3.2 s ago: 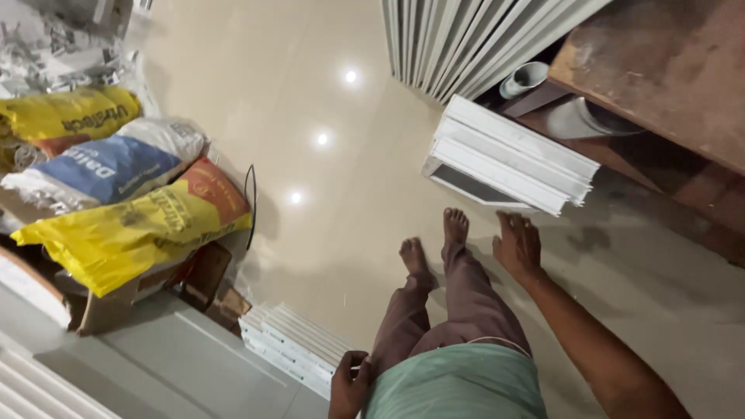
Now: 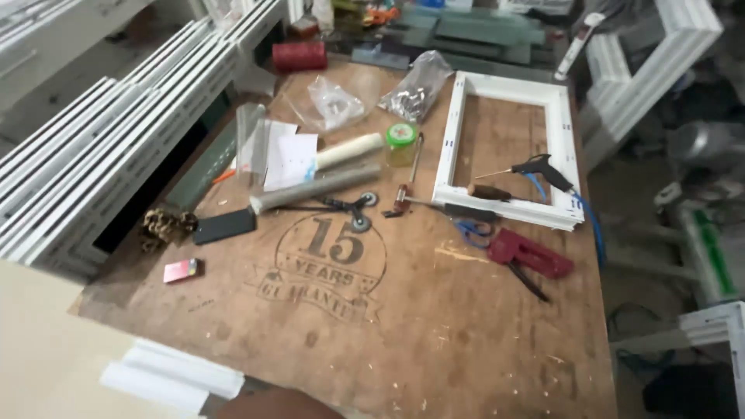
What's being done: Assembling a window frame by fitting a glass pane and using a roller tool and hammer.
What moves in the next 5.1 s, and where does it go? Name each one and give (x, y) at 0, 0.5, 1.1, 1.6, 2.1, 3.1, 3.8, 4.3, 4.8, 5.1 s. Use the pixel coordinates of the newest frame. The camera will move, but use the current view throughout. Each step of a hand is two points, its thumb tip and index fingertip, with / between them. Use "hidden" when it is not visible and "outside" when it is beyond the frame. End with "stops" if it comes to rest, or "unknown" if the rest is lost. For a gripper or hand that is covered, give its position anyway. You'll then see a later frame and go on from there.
white rectangular window frame: (509, 147) (509, 147) (509, 147) (509, 147) (509, 147) (513, 138) (502, 189) (490, 234) (526, 285) (476, 349)
black air blow gun with blue trigger: (539, 168) (539, 168) (539, 168) (548, 159) (579, 164) (529, 254) stops
wooden-handled chisel: (498, 194) (498, 194) (498, 194) (511, 186) (492, 190) (422, 190) (418, 197) stops

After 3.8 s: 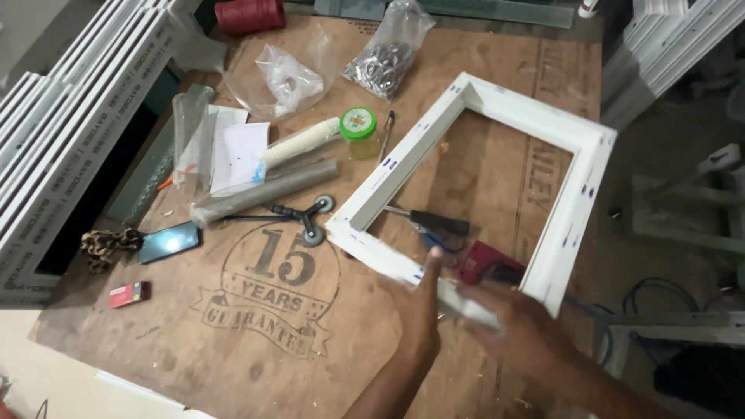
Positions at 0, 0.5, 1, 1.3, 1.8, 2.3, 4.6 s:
white rectangular window frame: (477, 198) (466, 247) (463, 370) (439, 385) outside (359, 363) (287, 344)
wooden-handled chisel: (382, 212) (382, 212) (382, 212) (382, 212) (382, 212) (382, 212) (258, 340)
red-tipped hammer with black grip: (413, 216) (413, 216) (413, 216) (413, 216) (413, 216) (413, 216) (419, 354)
left hand: (433, 261)/(390, 260) (385, 338)/(336, 297) outside/(233, 336) (249, 373)/(243, 313) (221, 380)/(228, 334) (230, 319)/(235, 292) (266, 353)/(272, 356)
right hand: (467, 317)/(469, 289) (585, 254)/(616, 245) unknown

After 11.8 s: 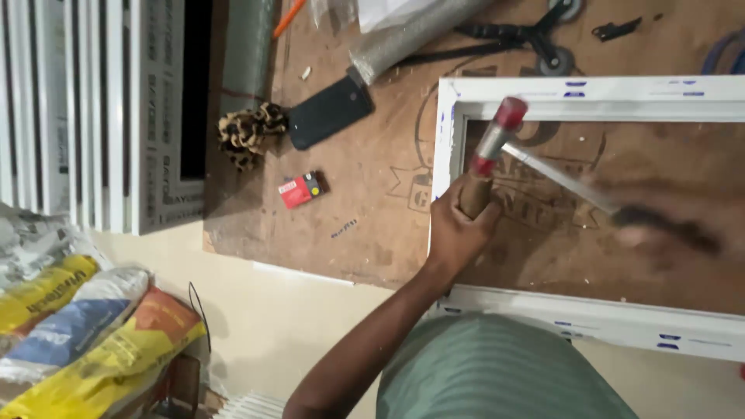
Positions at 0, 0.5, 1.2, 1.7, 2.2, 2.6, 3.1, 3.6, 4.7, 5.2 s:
wooden-handled chisel: (470, 204) (467, 196) (581, 197) (577, 168) (570, 162) (570, 156) (566, 150) (556, 147) (537, 126) (537, 122)
red-tipped hammer with black grip: hidden (666, 165) (680, 235) (713, 253) (732, 258) (665, 281) (661, 344) (663, 270) (661, 239) (641, 308)
left hand: (494, 201)/(489, 181) (498, 187)/(491, 188) (660, 217)/(666, 151) (611, 203)/(662, 161) (598, 203)/(643, 158) (607, 190)/(643, 147) (598, 182)/(638, 144) (587, 174)/(623, 143) (565, 155)/(600, 120) (567, 145)/(602, 108)

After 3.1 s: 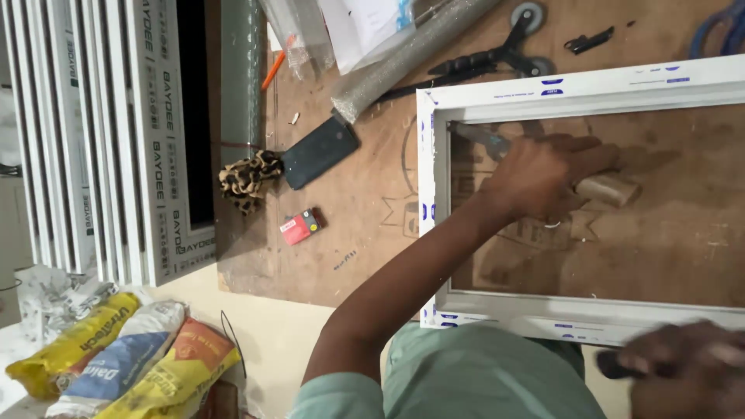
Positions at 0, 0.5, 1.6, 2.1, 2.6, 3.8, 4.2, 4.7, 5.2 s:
wooden-handled chisel: (547, 166) (538, 163) (516, 144) (516, 139) (496, 126) (484, 96) (479, 86) (471, 97) (472, 137)
red-tipped hammer with black grip: (663, 363) (661, 283) (653, 251) (640, 324) (621, 229) (665, 170) (671, 265) (636, 192) (651, 221)
left hand: (583, 196)/(617, 157) (573, 188)/(604, 155) (548, 171)/(577, 134) (549, 160)/(578, 122) (548, 140)/(556, 108) (535, 95)/(536, 62) (525, 94)/(531, 60) (519, 110)/(521, 69) (524, 124)/(517, 114)
right hand: (602, 306)/(604, 310) (624, 310)/(628, 315) (615, 276)/(618, 285) (645, 271)/(621, 295) (607, 270)/(606, 278) (616, 210)/(619, 220) (654, 210)/(643, 225) (610, 211)/(611, 225) (622, 233)/(621, 247)

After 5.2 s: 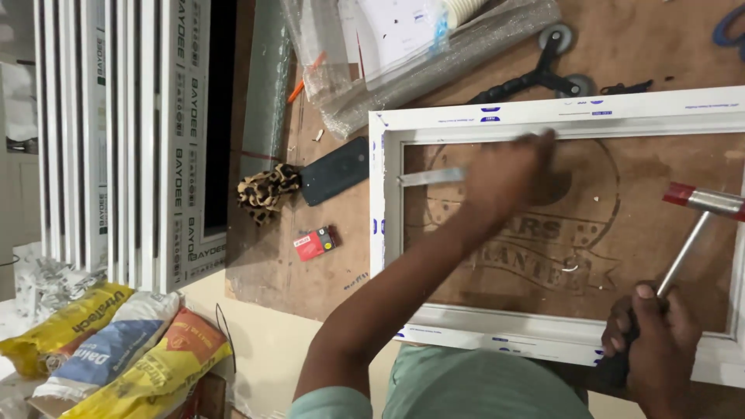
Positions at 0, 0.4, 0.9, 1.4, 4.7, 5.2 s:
white rectangular window frame: (565, 229) (565, 235) (574, 240) (586, 287) (579, 287) (579, 287)
wooden-handled chisel: (495, 173) (555, 200) (599, 235) (705, 329) (717, 331) (705, 326)
red-tipped hammer with black grip: (668, 279) (662, 284) (678, 335) (743, 417) outside outside
left hand: (549, 167)/(542, 157) (611, 218)/(585, 184) (645, 248)/(615, 206) outside/(744, 316) outside/(731, 299) (727, 267)/(702, 270)
right hand: (638, 288)/(635, 301) (608, 300)/(624, 302) (636, 342)/(652, 344) outside outside outside

